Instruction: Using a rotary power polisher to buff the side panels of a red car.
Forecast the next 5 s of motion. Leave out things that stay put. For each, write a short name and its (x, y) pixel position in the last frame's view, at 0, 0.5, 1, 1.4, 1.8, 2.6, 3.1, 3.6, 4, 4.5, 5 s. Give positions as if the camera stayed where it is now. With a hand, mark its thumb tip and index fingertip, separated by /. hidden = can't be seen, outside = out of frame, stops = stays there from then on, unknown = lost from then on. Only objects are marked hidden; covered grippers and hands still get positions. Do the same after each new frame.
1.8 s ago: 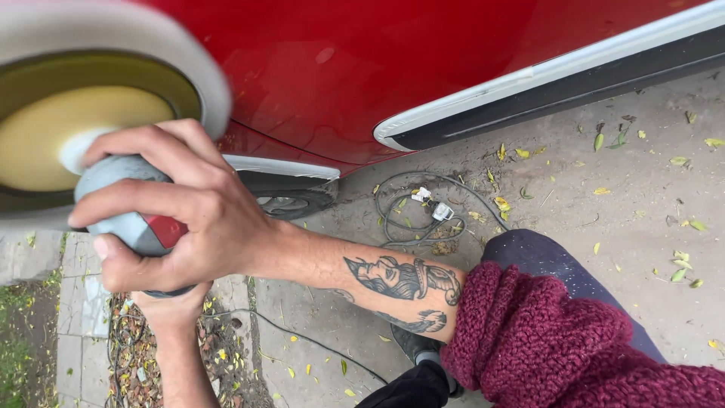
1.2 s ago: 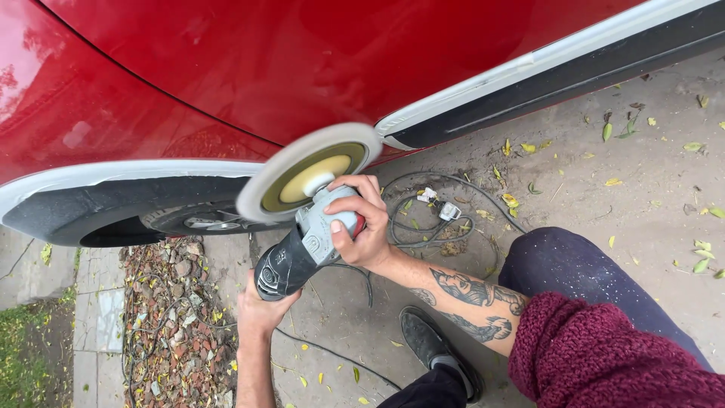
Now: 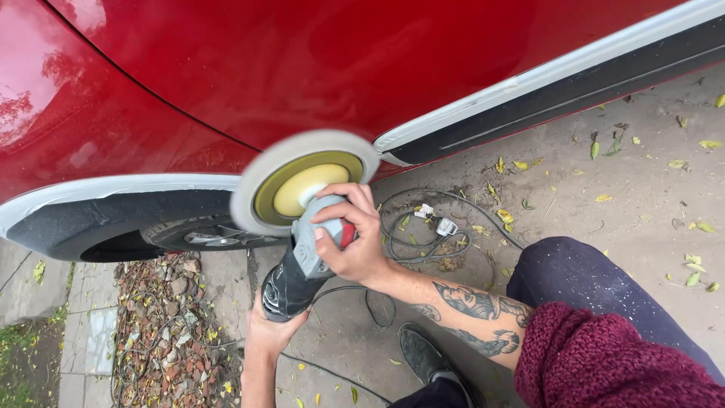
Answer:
rotary power polisher with round buffing pad: (308, 232) (89, 185) (265, 222) (315, 222) (127, 183) (285, 228) (147, 204) (278, 234) (368, 183) (579, 119) (287, 208)
left hand: (306, 307)/(279, 281) (225, 308)/(204, 290) (276, 303)/(240, 277) (294, 305)/(256, 284) (243, 294)/(197, 265) (276, 306)/(238, 285) (233, 302)/(188, 275) (280, 310)/(245, 292) (304, 305)/(243, 264) (414, 261)/(363, 203) (270, 297)/(231, 268)
right hand: (318, 230)/(317, 220) (11, 229)/outside (278, 234)/(274, 216) (350, 230)/(344, 212) (138, 250)/(112, 213) (314, 236)/(310, 218) (158, 260)/(143, 229) (300, 237)/(295, 219) (455, 187)/(436, 156) outside (322, 213)/(317, 189)

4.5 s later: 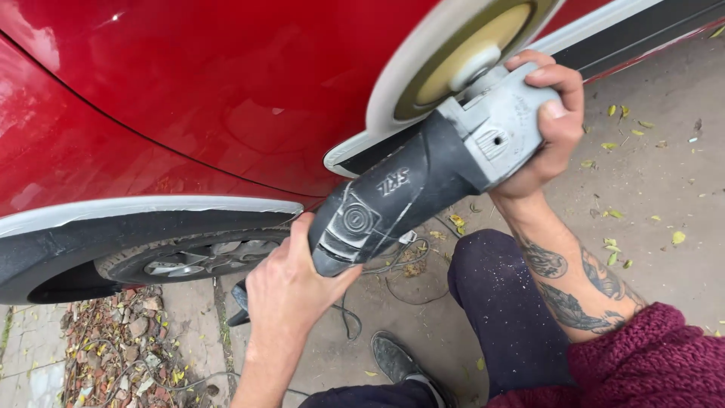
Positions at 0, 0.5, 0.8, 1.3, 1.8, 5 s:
rotary power polisher with round buffing pad: (453, 142) (244, 230) (201, 234) (407, 103) (337, 109) outside
left hand: (355, 264)/(308, 218) (234, 318)/(194, 294) (241, 310)/(202, 287) (390, 237)/(349, 202) (395, 220)/(370, 190) outside/(633, 52)
right hand: (551, 115)/(526, 89) (271, 227)/(266, 208) (207, 253)/(199, 234) (421, 81)/(420, 57) (277, 132)/(283, 119) outside

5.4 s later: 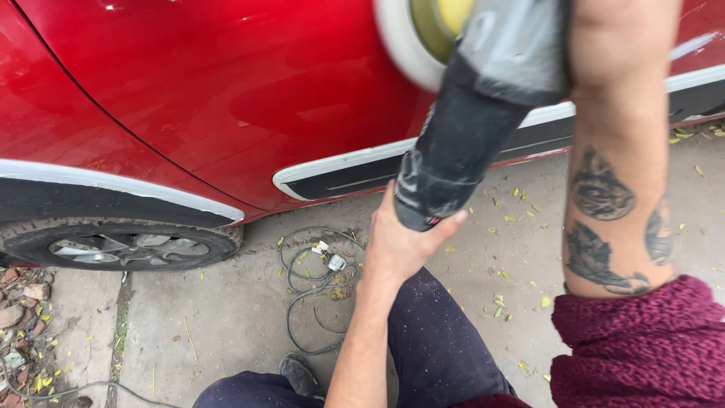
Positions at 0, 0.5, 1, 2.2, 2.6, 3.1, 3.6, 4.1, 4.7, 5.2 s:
rotary power polisher with round buffing pad: (489, 74) (197, 158) (187, 160) (482, 73) (252, 146) (582, 1) (363, 15) outside outside outside
left hand: (466, 221)/(428, 188) (298, 257)/(301, 246) (302, 258)/(309, 241) (477, 245)/(440, 217) (337, 272)/(341, 275) (508, 228)/(457, 185) (447, 288)/(402, 265) (551, 229)/(507, 243) unknown
right hand: (432, 8)/outside (93, 131)/(91, 113) (92, 156)/(103, 142) outside (172, 58)/outside outside outside outside unknown

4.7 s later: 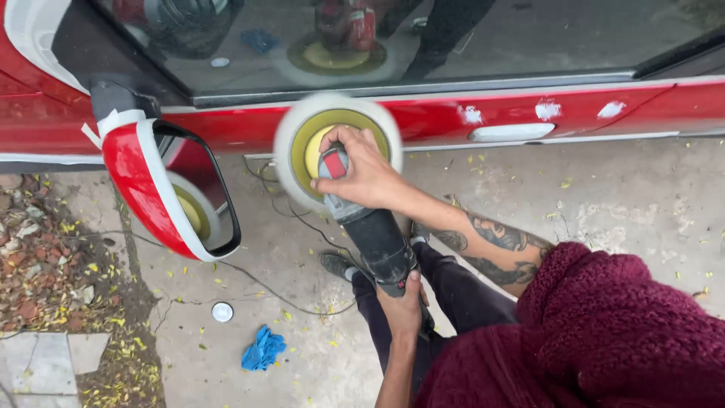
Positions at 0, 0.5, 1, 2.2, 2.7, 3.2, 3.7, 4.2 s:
rotary power polisher with round buffing pad: (353, 198) (442, 199) (373, 206) (589, 187) (692, 186) (635, 234) (409, 213) (437, 193)
left hand: (416, 273)/(414, 278) (488, 288)/(468, 278) (431, 284)/(414, 277) (619, 288)/(589, 275) (692, 292)/(655, 269) (583, 324)/(531, 281) (374, 296)/(342, 258) (377, 269)/(362, 220)
right hand: (317, 191)/(327, 153) (417, 180)/(430, 147) (346, 184)/(353, 156) (582, 158)/(588, 133) (695, 153)/(710, 131) (687, 210)/(684, 185) (439, 188)/(441, 175) (474, 176)/(474, 163)

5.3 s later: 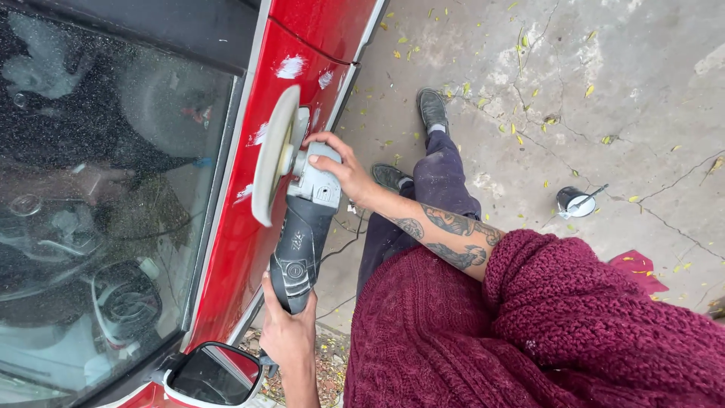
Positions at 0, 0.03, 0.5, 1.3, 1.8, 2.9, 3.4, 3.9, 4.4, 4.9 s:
rotary power polisher with round buffing pad: (301, 193) (300, 198) (283, 256) (282, 196) (266, 259) (283, 195) (285, 254) (279, 253) (271, 245) (288, 263)
left hand: (309, 290)/(260, 274) (309, 293)/(260, 279) (306, 332)/(261, 326) (304, 285)/(251, 270) (303, 327)/(257, 322) (313, 281)/(265, 266) (315, 319)/(275, 311) (308, 319)/(266, 308) (300, 316)/(257, 302) (313, 325)/(276, 315)
right hand: (314, 161)/(306, 147) (311, 166)/(303, 151) (281, 229)/(279, 216) (282, 158)/(281, 144) (253, 238)/(255, 221) (272, 168)/(270, 153) (276, 235)/(276, 222) (272, 233)/(271, 219) (262, 224)/(264, 210) (280, 241)/(281, 231)

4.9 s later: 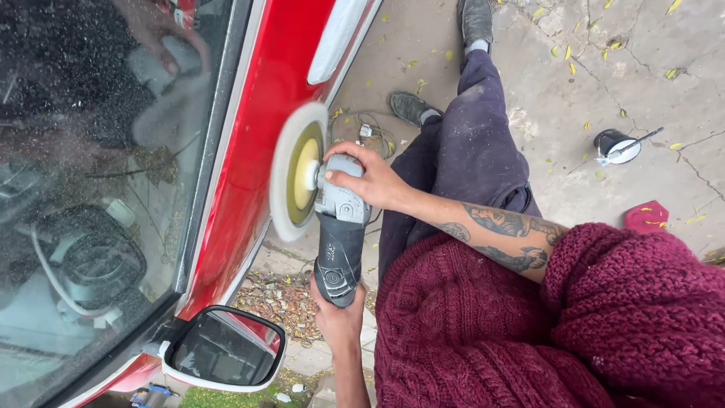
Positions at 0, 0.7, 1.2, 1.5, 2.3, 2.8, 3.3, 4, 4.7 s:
rotary power polisher with round buffing pad: (331, 210) (324, 196) (354, 116) (378, 73) (315, 227) (329, 165) (311, 206) (313, 223) (336, 272)
left hand: (358, 285)/(311, 273) (360, 270)/(308, 259) (363, 250)/(300, 230) (375, 232)/(308, 205) (361, 303)/(307, 296) (349, 272)/(288, 257) (353, 286)/(294, 275) (376, 286)/(321, 281) (404, 328)/(362, 306)
right hand: (328, 180)/(326, 165) (328, 171)/(327, 147) (399, 56)/(381, 35) outside (311, 201)/(308, 185) (344, 117)/(334, 96) (310, 172)/(308, 149) (286, 208)/(284, 181) (312, 308)/(293, 247)

